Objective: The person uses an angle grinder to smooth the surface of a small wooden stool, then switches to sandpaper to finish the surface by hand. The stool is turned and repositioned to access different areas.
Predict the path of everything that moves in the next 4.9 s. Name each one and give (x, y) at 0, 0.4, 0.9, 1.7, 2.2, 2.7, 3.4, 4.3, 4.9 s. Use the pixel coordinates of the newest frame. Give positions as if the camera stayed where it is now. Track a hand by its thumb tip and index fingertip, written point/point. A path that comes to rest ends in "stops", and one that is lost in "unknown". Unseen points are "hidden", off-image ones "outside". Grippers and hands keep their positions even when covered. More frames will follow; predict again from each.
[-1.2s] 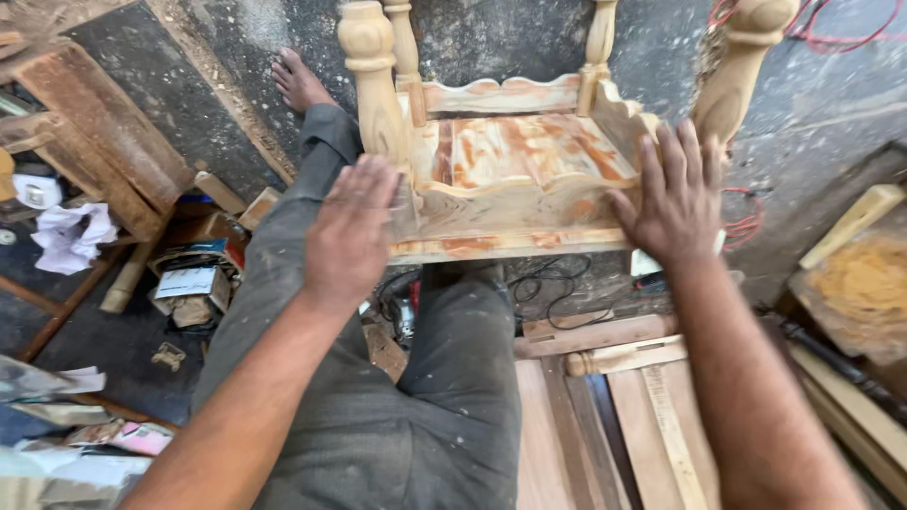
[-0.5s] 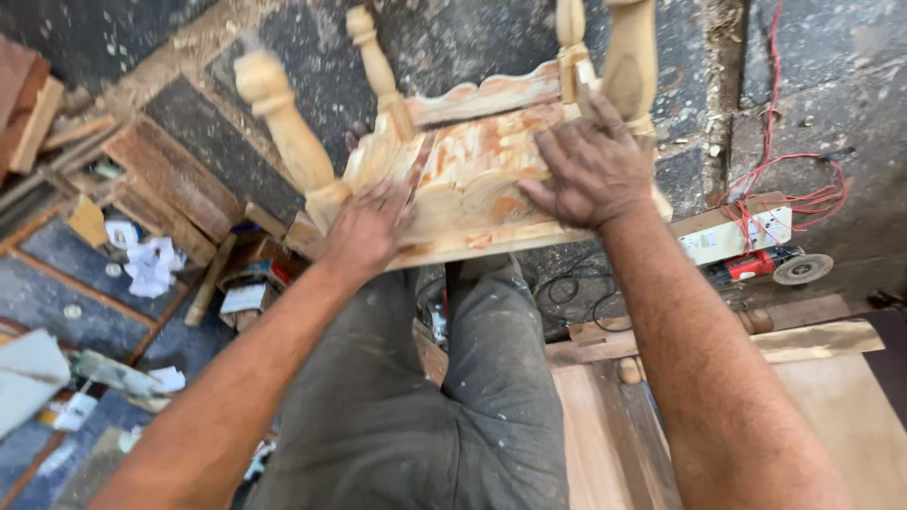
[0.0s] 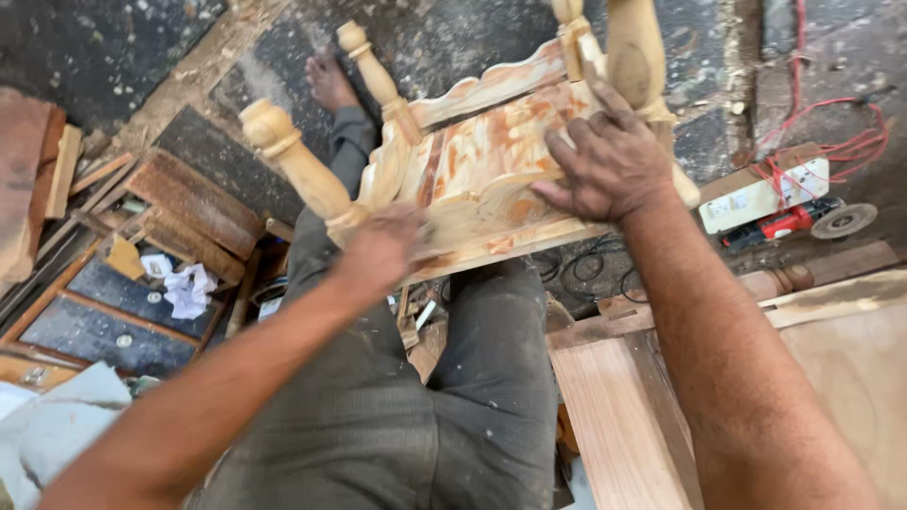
small wooden stool with turned legs: (499, 163) (473, 156) (467, 162) (444, 143) (374, 176) (354, 164) (346, 148) (352, 156) (344, 149)
piece of brown sandpaper: hidden hidden hidden (408, 243) (411, 226) (407, 232) (400, 220) hidden hidden
left hand: (429, 261)/(419, 209) (454, 242)/(455, 203) (435, 234)/(431, 195) (374, 272)/(401, 247) (279, 174)/(246, 163) (281, 167)/(249, 157) (285, 166)/(258, 158) (278, 160)/(246, 149) (281, 148)/(247, 137)
right hand: (528, 192)/(554, 136) (525, 193)/(546, 137) (510, 182)/(530, 128) (410, 296)/(423, 254) (405, 206)/(411, 207) (397, 235)/(405, 235) (374, 234)/(393, 227) (388, 228)/(379, 217) (378, 224)/(360, 217)

